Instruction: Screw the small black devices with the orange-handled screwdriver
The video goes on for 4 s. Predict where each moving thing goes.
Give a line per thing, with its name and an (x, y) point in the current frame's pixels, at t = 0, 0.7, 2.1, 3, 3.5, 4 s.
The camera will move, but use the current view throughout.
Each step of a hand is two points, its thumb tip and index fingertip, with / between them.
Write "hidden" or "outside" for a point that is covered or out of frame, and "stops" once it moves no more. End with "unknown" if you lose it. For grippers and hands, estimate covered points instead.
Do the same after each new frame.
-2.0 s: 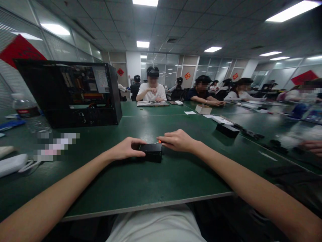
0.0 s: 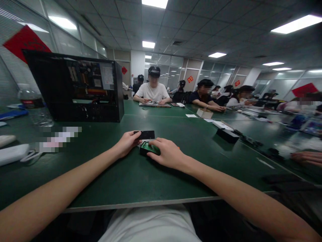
black device body with green circuit board: (149, 149) (149, 150) (248, 148) (248, 148) (243, 147) (244, 145)
black device cover: (145, 135) (147, 136) (166, 151) (248, 142) (245, 142) (246, 140)
left hand: (145, 132)/(143, 134) (147, 133)/(145, 136) (162, 153)/(162, 152) (158, 147)/(159, 145) (159, 148)/(159, 149) (160, 149)/(160, 151)
right hand: (148, 155)/(148, 146) (148, 154)/(149, 146) (171, 148)/(160, 145) (245, 143)/(248, 142) (244, 145)/(243, 143) (247, 138)/(248, 138)

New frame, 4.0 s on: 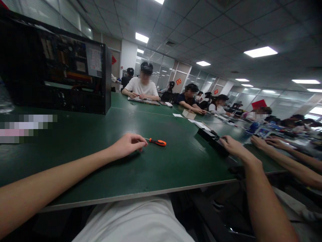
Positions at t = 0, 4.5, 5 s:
orange-handled screwdriver: (156, 142) (156, 135) (153, 140)
right hand: (220, 139)/(221, 138) (165, 143)/(164, 147) (153, 144)/(152, 143)

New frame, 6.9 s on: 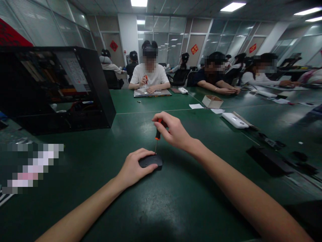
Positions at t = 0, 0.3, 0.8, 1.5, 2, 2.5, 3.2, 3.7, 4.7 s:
orange-handled screwdriver: (158, 134) (162, 128) (163, 126) (163, 128) (164, 129) (162, 134) (160, 138) (160, 140) (191, 139)
black device body with green circuit board: (152, 165) (157, 159) stops
black device cover: (151, 160) (156, 153) stops
left hand: (157, 164)/(158, 155) (161, 156)/(162, 148) (160, 157)/(161, 149) (160, 157)/(160, 148) (154, 161)/(154, 151) (155, 162)/(154, 152) (156, 161)/(155, 151) (156, 161)/(154, 152) (156, 160)/(156, 150)
right hand: (155, 124)/(153, 123) (159, 118)/(157, 119) (161, 116)/(160, 118) (161, 122)/(156, 120) (159, 133)/(157, 127) (161, 138)/(152, 128) (155, 143)/(149, 137) (156, 144)/(152, 145) (190, 130)/(192, 129)

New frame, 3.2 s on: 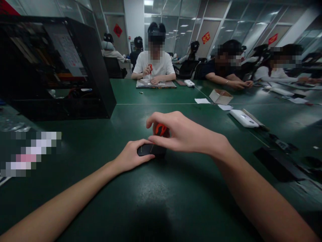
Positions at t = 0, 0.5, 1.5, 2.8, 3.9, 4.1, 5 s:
orange-handled screwdriver: (159, 132) (159, 135) (195, 135) (194, 135) (175, 141) (172, 146) (175, 147)
right hand: (153, 138)/(147, 130) (155, 139)/(150, 140) (194, 126)/(196, 124) (194, 126)/(195, 124) (175, 132)/(175, 137) (171, 140)/(172, 145) (176, 151)/(174, 147)

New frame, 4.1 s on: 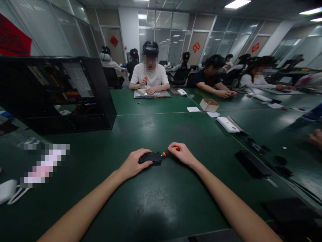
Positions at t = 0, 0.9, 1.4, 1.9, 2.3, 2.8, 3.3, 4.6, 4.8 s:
orange-handled screwdriver: (168, 153) (171, 154) (163, 152) (168, 150) (162, 152) (155, 162) (147, 174) stops
black device body with green circuit board: (152, 161) (150, 161) (151, 161) (149, 162) (149, 162) (148, 166) (219, 130) (221, 137) (221, 137)
black device cover: (150, 157) (149, 156) (150, 156) (140, 146) (140, 147) (146, 151) (147, 152) (230, 130) (226, 133)
left hand: (152, 162)/(153, 154) (149, 161)/(149, 153) (151, 162)/(151, 153) (136, 141)/(141, 150) (137, 142)/(141, 146) (143, 146)/(146, 152) (144, 148)/(144, 153) (148, 156)/(151, 159) (148, 156)/(150, 160)
right hand: (167, 148)/(168, 151) (172, 157)/(169, 154) (165, 155)/(161, 151) (166, 152)/(164, 150) (159, 163)/(157, 149) (150, 175)/(147, 160) (214, 132)/(220, 128) (223, 131)/(227, 128) (226, 134)/(231, 133)

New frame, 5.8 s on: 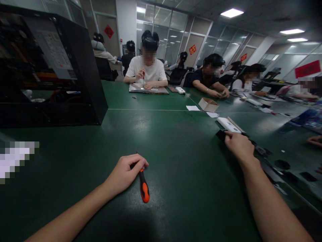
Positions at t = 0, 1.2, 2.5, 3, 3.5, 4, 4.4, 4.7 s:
orange-handled screwdriver: (143, 183) (143, 183) (150, 182) (136, 174) (139, 165) (148, 174) (152, 159) (149, 160)
small black device: hidden hidden hidden (164, 153) (153, 166) (147, 163) (142, 162) (141, 162)
left hand: (146, 160)/(148, 169) (147, 163)/(150, 171) (142, 174)/(154, 174) (133, 166)/(137, 172) (132, 160)/(142, 154) (140, 162)/(145, 147) (141, 162)/(142, 152) (143, 162)/(145, 155)
right hand: (227, 135)/(226, 133) (220, 136)/(229, 134) unknown

